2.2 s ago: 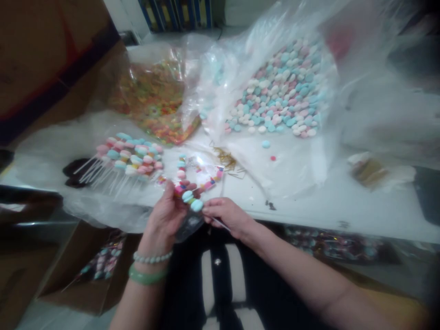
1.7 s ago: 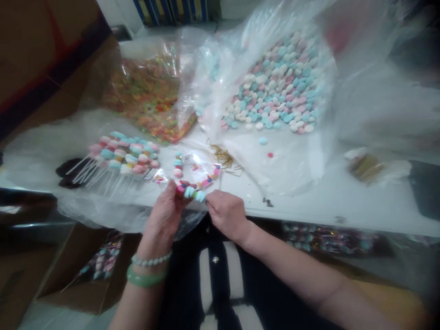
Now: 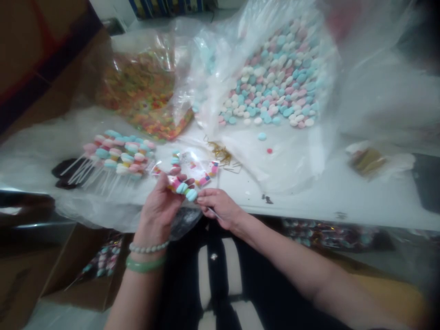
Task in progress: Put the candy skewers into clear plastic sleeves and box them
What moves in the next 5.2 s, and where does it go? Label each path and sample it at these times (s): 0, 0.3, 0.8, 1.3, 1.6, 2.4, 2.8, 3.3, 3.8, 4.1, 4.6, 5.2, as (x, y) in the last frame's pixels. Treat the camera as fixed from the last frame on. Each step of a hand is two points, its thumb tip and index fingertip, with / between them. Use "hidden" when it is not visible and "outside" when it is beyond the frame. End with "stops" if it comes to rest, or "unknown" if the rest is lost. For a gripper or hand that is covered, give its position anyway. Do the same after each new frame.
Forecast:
pastel candy skewer: (182, 188) (184, 188) (183, 185) (186, 185) (187, 180) (183, 187) (181, 191) (171, 191) (169, 192) (171, 191) (173, 191) (175, 191)
clear plastic sleeve with colorful print: (165, 175) (165, 179) (171, 174) (172, 178) (178, 172) (173, 178) (171, 182) (161, 183) (161, 186) (162, 184) (164, 183) (166, 180)
left hand: (163, 167)/(176, 170) (170, 171)/(179, 176) (180, 175)/(182, 175) (177, 175)/(175, 177) (186, 179)/(186, 180) (168, 169)/(182, 172) (174, 167)/(179, 174) (161, 171)/(167, 178) (155, 172)/(167, 175) (153, 170)/(166, 174) (163, 173)/(173, 177) (164, 173)/(173, 178)
right hand: (196, 202)/(199, 201) (199, 200)/(201, 203) (199, 198)/(196, 203) (204, 195)/(199, 200) (203, 196)/(199, 200) (198, 201)/(198, 205) (196, 204)/(194, 209) (197, 210)/(197, 216) (195, 208)/(195, 213) (197, 208)/(196, 210) (197, 210)/(197, 218) (194, 215)/(195, 218)

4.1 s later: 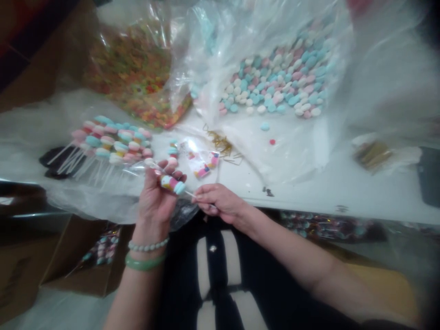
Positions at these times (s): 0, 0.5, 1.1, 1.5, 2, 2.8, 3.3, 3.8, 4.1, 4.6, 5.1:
pastel candy skewer: (168, 182) (170, 183) (173, 182) (171, 182) (172, 180) (176, 179) (179, 172) (166, 180) (162, 182) (159, 186) (165, 185)
clear plastic sleeve with colorful print: (159, 175) (161, 174) (164, 171) (163, 172) (163, 171) (166, 171) (172, 164) (157, 177) (152, 177) (150, 182) (156, 181)
left hand: (149, 160)/(163, 164) (160, 163)/(171, 168) (161, 164)/(171, 169) (160, 164)/(171, 167) (160, 166)/(170, 166) (166, 164)/(174, 167) (178, 167)/(191, 174) (150, 161)/(158, 170) (143, 160)/(152, 169) (144, 161)/(146, 169) (154, 160)/(153, 170)
right hand: (196, 200)/(195, 202) (196, 202)/(196, 210) (193, 207)/(194, 210) (191, 204)/(191, 210) (192, 203)/(193, 209) (197, 198)/(196, 204) (193, 193)/(195, 196) (192, 198)/(192, 201) (189, 202)/(188, 205) (189, 206)/(189, 211) (193, 203)/(194, 209)

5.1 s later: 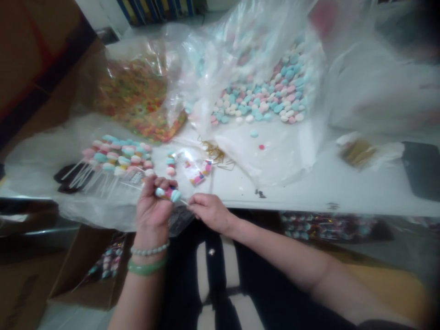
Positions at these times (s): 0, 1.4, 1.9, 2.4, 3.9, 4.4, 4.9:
pastel candy skewer: (162, 192) (169, 189) (172, 193) (182, 194) (162, 190) (161, 183) (163, 185)
clear plastic sleeve with colorful print: (155, 189) (161, 182) (165, 187) (179, 189) (156, 187) (158, 182) (162, 184)
left hand: (152, 171)/(151, 179) (158, 172)/(167, 177) (163, 177)/(168, 177) (179, 181)/(183, 180) (156, 177)/(160, 179) (170, 177)/(174, 184) (172, 180)/(171, 180)
right hand: (188, 208)/(189, 213) (187, 208)/(189, 211) (193, 195)/(191, 198) (195, 199)/(191, 199) (192, 204)/(192, 209) (182, 204)/(186, 204) (192, 205)/(192, 209)

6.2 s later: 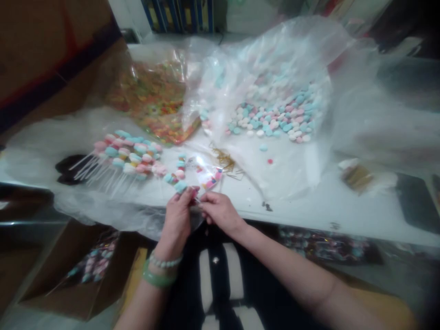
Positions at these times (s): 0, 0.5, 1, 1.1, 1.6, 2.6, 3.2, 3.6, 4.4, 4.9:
pastel candy skewer: (178, 185) (181, 191) (181, 187) (181, 183) (175, 176) (203, 169) (202, 164) (204, 169) (201, 174) (201, 173)
clear plastic sleeve with colorful print: (177, 184) (179, 190) (179, 186) (179, 182) (173, 175) (205, 169) (205, 165) (206, 168) (202, 172) (202, 171)
gold twist tie: hidden hidden hidden hidden hidden hidden (249, 165) (245, 165) (202, 183) (197, 186)
left hand: (193, 186)/(195, 190) (199, 193)/(205, 196) (197, 185)/(201, 189) (197, 181)/(202, 182) (197, 180)/(200, 174) (201, 178)/(199, 186) (206, 177)/(202, 185) (202, 179)/(200, 185) (203, 186)/(199, 192) (203, 182)/(199, 194)
right hand: (199, 206)/(198, 206) (202, 203)/(196, 197) (203, 206)/(195, 209) (202, 201)/(197, 201) (190, 187)/(191, 194) (261, 168)/(258, 168) (255, 166)/(250, 168) (248, 169)/(245, 172) (207, 184)/(196, 183) (207, 193)/(195, 187)

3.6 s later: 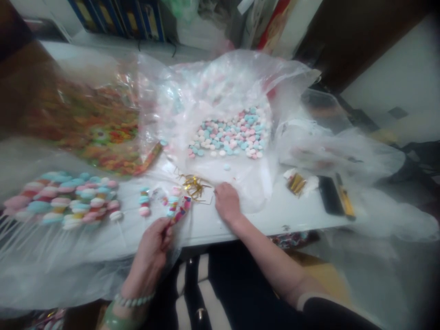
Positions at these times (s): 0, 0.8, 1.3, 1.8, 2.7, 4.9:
pastel candy skewer: (173, 205) (170, 214) (170, 212) (171, 211) (172, 212) hidden
gold twist tie: (214, 189) (172, 225) (167, 228) (167, 225) (174, 225) hidden
left hand: (171, 218)/(170, 224) (173, 228)/(170, 234) stops
right hand: (217, 193)/(214, 196) (177, 224)/(166, 226) (179, 231)/(165, 227) (176, 231)/(165, 225) (180, 226)/(176, 232) (173, 215)/(173, 205)

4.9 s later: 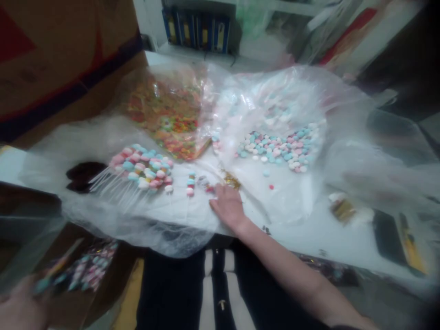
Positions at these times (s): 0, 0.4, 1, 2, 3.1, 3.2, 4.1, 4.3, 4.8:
clear plastic sleeve with colorful print: (210, 189) (218, 200) (192, 210) (161, 225) (183, 228) (194, 228) (197, 202) stops
right hand: (213, 200)/(214, 191) (217, 200)/(216, 204) (191, 210)/(193, 211) (163, 224)/(171, 230) (177, 207)/(178, 209) (189, 203)/(190, 205) (204, 202)/(210, 206) (201, 206)/(204, 208) (200, 198)/(204, 201)

